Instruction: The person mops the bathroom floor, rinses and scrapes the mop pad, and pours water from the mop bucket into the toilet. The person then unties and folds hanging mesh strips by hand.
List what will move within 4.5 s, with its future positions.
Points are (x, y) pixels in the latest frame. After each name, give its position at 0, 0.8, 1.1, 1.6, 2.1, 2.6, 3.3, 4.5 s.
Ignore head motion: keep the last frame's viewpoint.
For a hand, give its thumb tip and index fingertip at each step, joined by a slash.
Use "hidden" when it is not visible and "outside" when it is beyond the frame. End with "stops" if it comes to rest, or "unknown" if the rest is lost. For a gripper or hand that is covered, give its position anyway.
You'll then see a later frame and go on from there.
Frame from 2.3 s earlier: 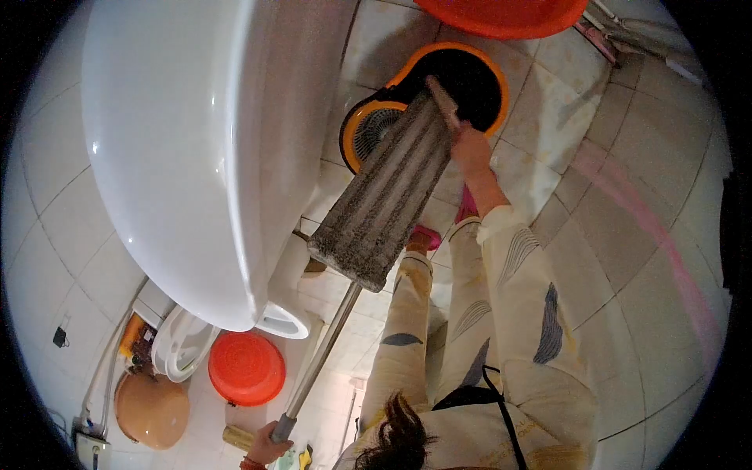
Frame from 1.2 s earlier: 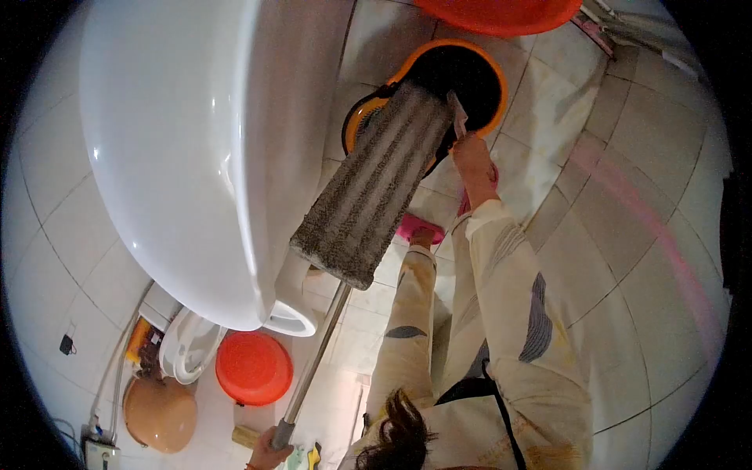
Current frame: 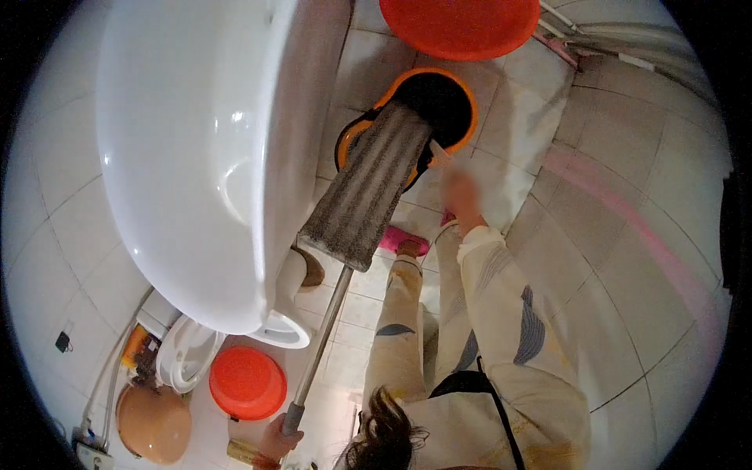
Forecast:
flat mop with grey pad and metal handle: (350, 247) (282, 368) (255, 369) (226, 338) (196, 312) (186, 269) (80, 245) hidden
beige mop scraper: (443, 156) (491, 162) (505, 165) (444, 114) hidden hidden hidden (648, 98)
left hand: (302, 434)/(293, 420) (261, 465)/(242, 454) (237, 456)/(218, 450) (208, 456)/(204, 453) outside outside outside (309, 400)/(311, 395)
right hand: (448, 173)/(452, 170) (523, 294)/(526, 285) (535, 330)/(540, 319) (510, 360)/(522, 317) (266, 434)/(265, 420) (264, 444)/(249, 429) unknown

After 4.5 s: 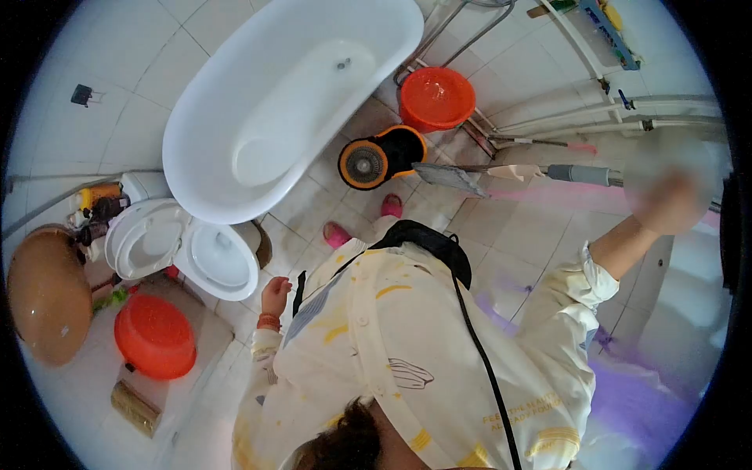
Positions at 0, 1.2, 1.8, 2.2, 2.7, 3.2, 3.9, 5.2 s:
flat mop with grey pad and metal handle: (564, 173) (537, 150) stops
black and orange mop bucket: (383, 156) (383, 156) (386, 154) (382, 167) (392, 167) (380, 155) (413, 223) (384, 235)
left hand: (284, 282)/(286, 280) (362, 201)/(361, 203) (378, 136)/(378, 133) (376, 139)/(375, 138) (365, 153)/(361, 156) (350, 177)/(351, 180) (388, 290)/(389, 285) (315, 310)/(320, 299)
right hand: (694, 171)/(684, 176) (525, 127)/(537, 122) (390, 187)/(395, 185) (387, 185)/(391, 184) (418, 177)/(421, 170) (418, 145)/(420, 135) (426, 164)/(409, 163) (294, 202)/(295, 182)

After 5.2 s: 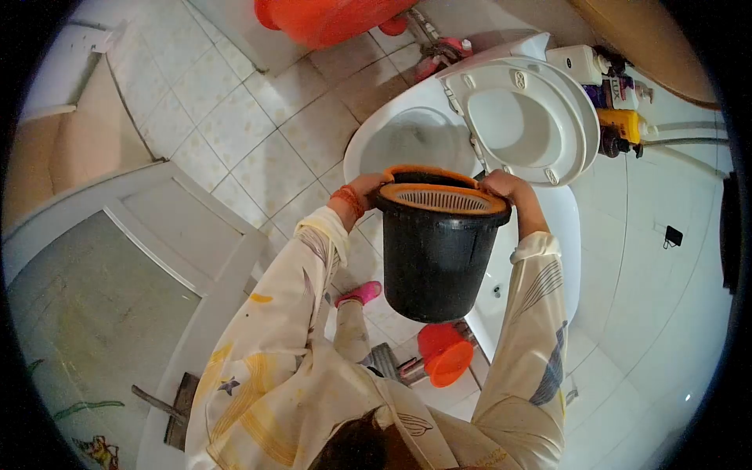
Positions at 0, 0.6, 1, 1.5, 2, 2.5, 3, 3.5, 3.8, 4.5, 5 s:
flat mop with grey pad and metal handle: (383, 360) (383, 360) (383, 360) (383, 360) (383, 360) (383, 360) (383, 360) (435, 432) (439, 433) (462, 469) (421, 443)
black and orange mop bucket: (441, 241) (436, 241) (434, 276) (447, 343) (441, 395) (418, 371) (391, 347) (426, 383) stops
left hand: (393, 175)/(397, 182) (378, 171)/(384, 176) (388, 217)/(391, 219) (395, 340)/(392, 332) (412, 387)/(409, 381) (409, 346)/(406, 340) (409, 295)/(408, 289) (411, 316)/(409, 311) (422, 312)/(419, 309) (450, 376)/(444, 374) (428, 443)/(423, 448)
right hand: (480, 191)/(485, 193) (490, 181)/(498, 188) (484, 247)/(479, 234) (466, 355)/(477, 341) (441, 397)/(442, 392) (401, 382)/(401, 383) (375, 359)/(373, 360) (458, 441)/(451, 448) (465, 450)/(462, 448) outside (455, 468)/(453, 467)

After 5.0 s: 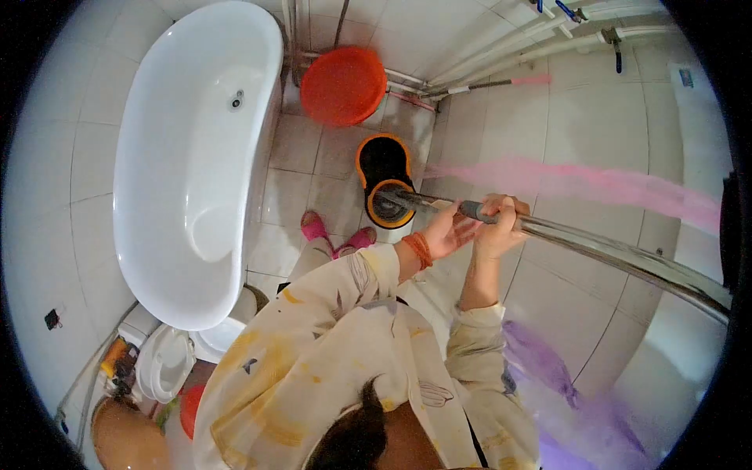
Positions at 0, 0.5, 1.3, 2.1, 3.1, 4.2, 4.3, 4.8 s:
flat mop with grey pad and metal handle: (470, 209) (500, 193) (462, 201) (466, 205) (462, 154) (544, 73) stops
pink mesh strip: (599, 186) (599, 186) (599, 186) (599, 186) (599, 186) (599, 186) (599, 186) (706, 261)
left hand: (466, 204)/(475, 216) (491, 178)/(495, 182) (454, 188)/(461, 194) (452, 186)/(458, 191) (449, 140)/(458, 142) (393, 95)/(399, 104) (434, 72)/(437, 82) unknown
right hand: (506, 198)/(502, 206) (551, 185)/(535, 192) (520, 201)/(506, 207) (521, 220)/(510, 229) (476, 149)/(488, 162) (533, 59)/(545, 65) (582, 79)/(602, 74) (665, 302)/(703, 308)

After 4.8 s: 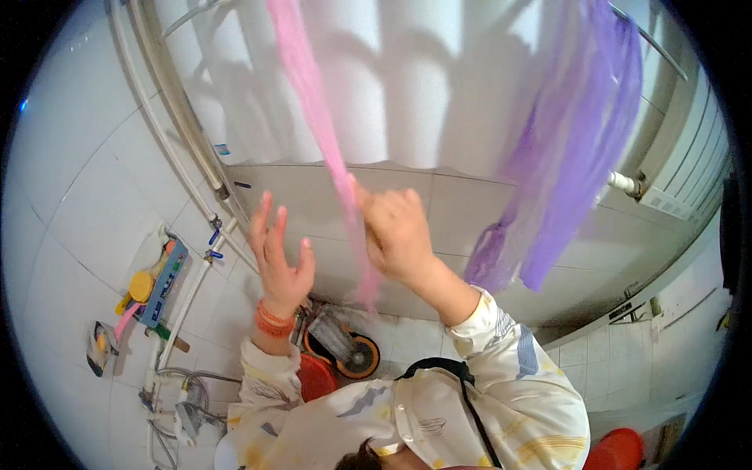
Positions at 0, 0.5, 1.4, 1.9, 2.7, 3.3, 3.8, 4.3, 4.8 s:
pink mesh strip: (333, 159) (362, 257) (399, 281) (407, 261) (409, 295) (357, 262) (387, 310) (394, 293) (390, 270)
left hand: (301, 238)/(277, 204) (401, 270)/(413, 255) (470, 364)/(477, 363) (471, 370)/(465, 362) (461, 350)/(473, 350) (374, 292)/(366, 277) (356, 296)/(366, 291) (385, 314)/(348, 281) (407, 311)/(408, 302)
right hand: (373, 224)/(360, 177) (481, 346)/(466, 337) (496, 327)/(486, 324) (453, 328)/(451, 326) (451, 294)/(434, 248) (390, 312)/(378, 293) (420, 333)/(416, 330) (390, 309)/(387, 296) (384, 222)/(382, 222)

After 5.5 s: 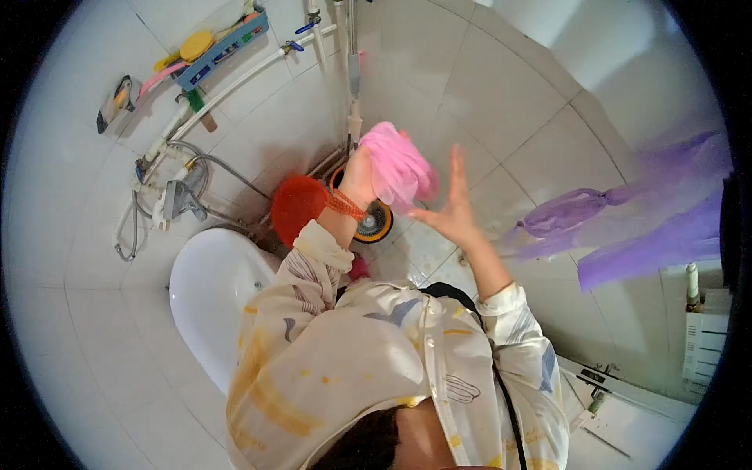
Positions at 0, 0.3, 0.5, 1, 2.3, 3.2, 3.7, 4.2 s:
pink mesh strip: (397, 167) (380, 169) (366, 161) (305, 104) (311, 29) (303, 30) stops
purple mesh strip: (652, 223) (652, 223) (652, 223) (652, 223) (652, 223) (652, 223) (652, 223) (704, 211)
left hand: (375, 137)/(395, 129) (362, 142)/(378, 132) (343, 146)/(352, 136) (290, 112)/(297, 100) (307, 21)/(305, 20) (300, 59)/(300, 45) (363, 111)/(363, 92) (492, 175)/(500, 155)
right hand: (414, 205)/(457, 150) (392, 192)/(395, 140) (384, 169)/(366, 140) (310, 86)/(305, 80) (387, 186)/(389, 163) (402, 190)/(408, 168) unknown

